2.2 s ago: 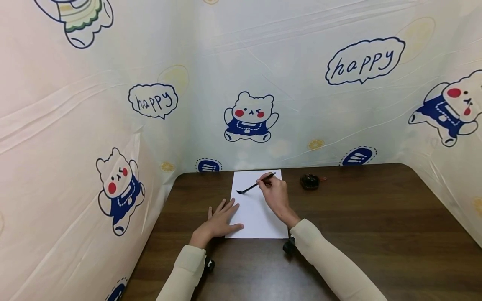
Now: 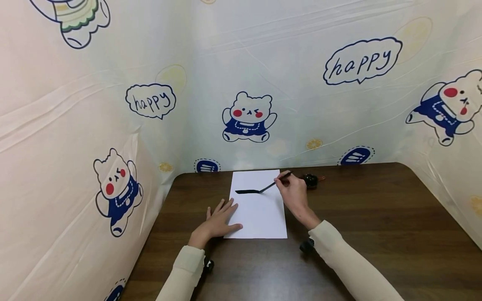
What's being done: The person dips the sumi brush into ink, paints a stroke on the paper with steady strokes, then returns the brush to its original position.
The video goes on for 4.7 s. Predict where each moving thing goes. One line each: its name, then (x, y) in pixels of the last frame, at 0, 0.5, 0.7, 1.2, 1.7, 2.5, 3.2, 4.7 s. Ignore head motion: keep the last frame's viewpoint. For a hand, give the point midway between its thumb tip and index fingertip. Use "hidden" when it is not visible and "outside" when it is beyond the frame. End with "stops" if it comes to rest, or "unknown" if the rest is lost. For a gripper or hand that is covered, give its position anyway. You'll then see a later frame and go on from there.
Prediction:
black sumi brush: (274, 183) (279, 182) (281, 182) (285, 182) (289, 181) (293, 181) (294, 181) (306, 175)
right hand: (269, 179) (274, 178) (275, 178) (280, 178) (283, 178) (287, 177) (289, 177) (301, 172)

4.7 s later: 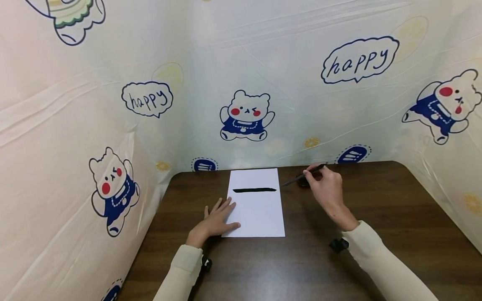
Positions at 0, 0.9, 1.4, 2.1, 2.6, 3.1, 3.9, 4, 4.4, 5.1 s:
black sumi brush: (304, 174) (314, 170) (324, 165) (335, 161) (340, 161) (341, 163) (338, 170) (337, 171) (332, 178) (325, 183)
right hand: (299, 171) (312, 166) (320, 162) (331, 159) (338, 158) (338, 161) (329, 171) (328, 172) (321, 180) (321, 187)

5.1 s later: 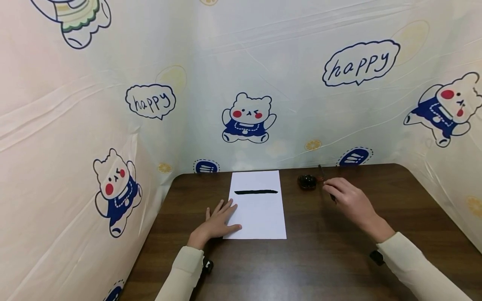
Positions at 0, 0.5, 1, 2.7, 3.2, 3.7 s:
right hand: (322, 189) (318, 194) (317, 201) unknown

